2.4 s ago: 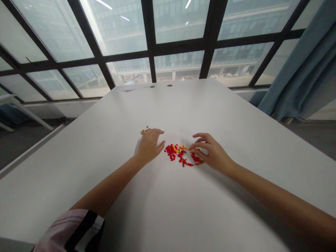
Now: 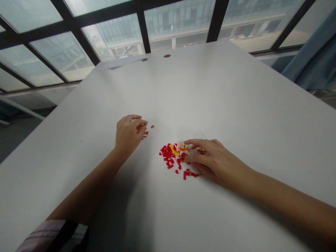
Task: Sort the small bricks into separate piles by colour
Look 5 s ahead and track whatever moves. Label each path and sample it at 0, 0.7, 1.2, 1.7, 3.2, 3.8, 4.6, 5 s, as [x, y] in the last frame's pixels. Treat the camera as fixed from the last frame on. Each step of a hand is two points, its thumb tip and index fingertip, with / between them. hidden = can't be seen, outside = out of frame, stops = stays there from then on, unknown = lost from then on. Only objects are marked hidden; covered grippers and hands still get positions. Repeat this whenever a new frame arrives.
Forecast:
small brown brick: hidden hidden [185, 159] [186, 159] [142, 126] hidden hidden hidden
small brown brick: hidden hidden hidden hidden hidden [187, 156] [177, 149] [142, 127]
left hand: [144, 125]/[146, 123] [168, 143]/[170, 144] [176, 153]/[177, 152] [182, 159]/[182, 158] [141, 125]/[141, 124] [185, 158]/[186, 159] [174, 148]/[175, 150] [141, 126]/[141, 127]
right hand: [192, 161]/[184, 162] [190, 161]/[188, 163] [190, 158]/[187, 158] [190, 158]/[188, 157] [197, 158]/[196, 161] [196, 155]/[190, 157] [200, 151]/[193, 152] [203, 151]/[199, 154]

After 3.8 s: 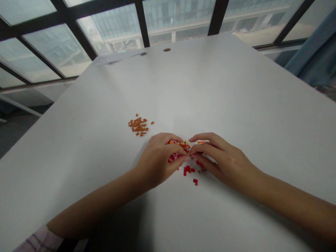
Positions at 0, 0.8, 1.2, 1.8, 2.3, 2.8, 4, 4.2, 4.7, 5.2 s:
small brown brick: [188, 154] [177, 147] [141, 124] hidden hidden hidden hidden hidden hidden hidden
small brown brick: hidden hidden hidden [200, 149] [190, 154] [178, 148] hidden hidden hidden hidden
small brown brick: hidden hidden hidden hidden hidden hidden [190, 154] [188, 154] [179, 145] [142, 122]
left hand: [185, 156]/[186, 157] [174, 146]/[175, 147] [140, 123]/[140, 124] [141, 122]/[140, 124] [178, 151]/[178, 152] [174, 146]/[175, 149] [177, 147]/[177, 143] [184, 153]/[184, 153] [174, 142]/[175, 143] [139, 121]/[141, 121]
right hand: [197, 152]/[190, 155] [201, 149]/[193, 149] [204, 148]/[199, 151] [203, 147]/[201, 150] [197, 151]/[193, 155] [199, 150]/[193, 149] [197, 151]/[194, 153] [195, 151]/[192, 151] [196, 151]/[192, 150] [197, 156]/[194, 159]

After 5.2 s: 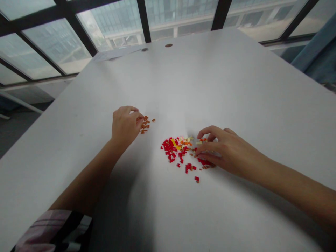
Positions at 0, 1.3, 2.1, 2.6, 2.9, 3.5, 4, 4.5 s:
pile of mixed red, yellow and brown bricks: [184, 152] [184, 152] [184, 152] [196, 157] [194, 154] [190, 153] [189, 159] [194, 157]
left hand: [141, 118]/[143, 118] [138, 115]/[139, 116] [172, 160]/[169, 132] [194, 189]/[185, 138] [197, 195]/[179, 139] [187, 187]/[172, 140] [177, 179]/[161, 138] [176, 159]/[173, 139]
right hand: [198, 152]/[195, 156] [200, 146]/[195, 148] [217, 174]/[207, 152] [212, 153]/[201, 130] [201, 187]/[208, 141] [199, 175]/[199, 137] [180, 142]/[166, 134] [202, 142]/[188, 143]

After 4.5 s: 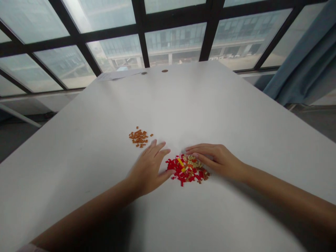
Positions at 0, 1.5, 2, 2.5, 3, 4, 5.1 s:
left hand: [173, 171]/[170, 152] [140, 136]/[139, 135] [164, 154]/[165, 154] [175, 171]/[176, 169] [172, 174]/[177, 172] [174, 171]/[180, 172] [155, 138]/[156, 140]
right hand: [194, 155]/[183, 156] [192, 151]/[184, 148] [193, 154]/[188, 154] [192, 158]/[186, 158] stops

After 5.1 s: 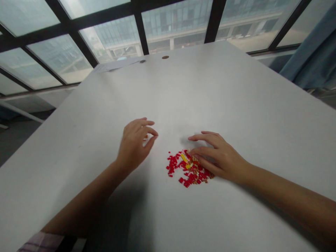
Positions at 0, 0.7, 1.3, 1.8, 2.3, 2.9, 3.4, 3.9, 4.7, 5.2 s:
small brown brick: hidden hidden hidden [188, 164] [179, 155] [140, 129] hidden hidden hidden hidden
small brown brick: hidden hidden hidden hidden hidden hidden hidden [187, 165] [182, 156] [144, 129]
left hand: [154, 135]/[155, 137] [149, 134]/[150, 134] [178, 162]/[178, 163] [187, 163]/[187, 165] [176, 152]/[177, 155] [139, 128]/[139, 130] [184, 166]/[186, 164] [183, 165]/[186, 164] [176, 156]/[179, 157] [141, 130]/[142, 129]
right hand: [197, 155]/[190, 155] [193, 161]/[183, 158] [200, 146]/[190, 147] [199, 149]/[192, 152] stops

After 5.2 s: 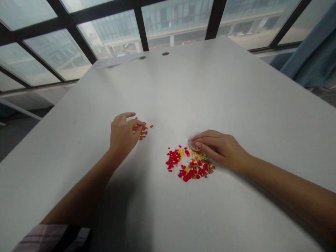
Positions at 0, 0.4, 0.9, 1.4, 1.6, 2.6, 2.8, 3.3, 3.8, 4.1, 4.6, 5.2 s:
small brown brick: hidden hidden hidden [190, 166] [190, 167] [140, 125] hidden hidden hidden hidden hidden hidden
few small red bricks: hidden hidden hidden hidden hidden hidden hidden [171, 158] [158, 156] [157, 155] [158, 151] hidden
left hand: [140, 125]/[142, 125] [181, 167]/[183, 169] [189, 169]/[191, 167] [188, 167]/[191, 164] [188, 167]/[189, 166] [140, 124]/[140, 125] [139, 122]/[139, 124] [171, 182]/[176, 154] [166, 169]/[160, 158] [154, 156]/[152, 156] [155, 149]/[155, 148] [166, 149]/[166, 151]
right hand: [197, 144]/[191, 148] [198, 144]/[191, 148] [198, 145]/[191, 148] [198, 145]/[191, 148] [198, 145]/[191, 148] [198, 145]/[191, 148] [198, 145]/[191, 148] [201, 159]/[200, 165] [199, 160]/[196, 166] [199, 160]/[197, 167] [201, 161]/[195, 166] [198, 161]/[200, 165]

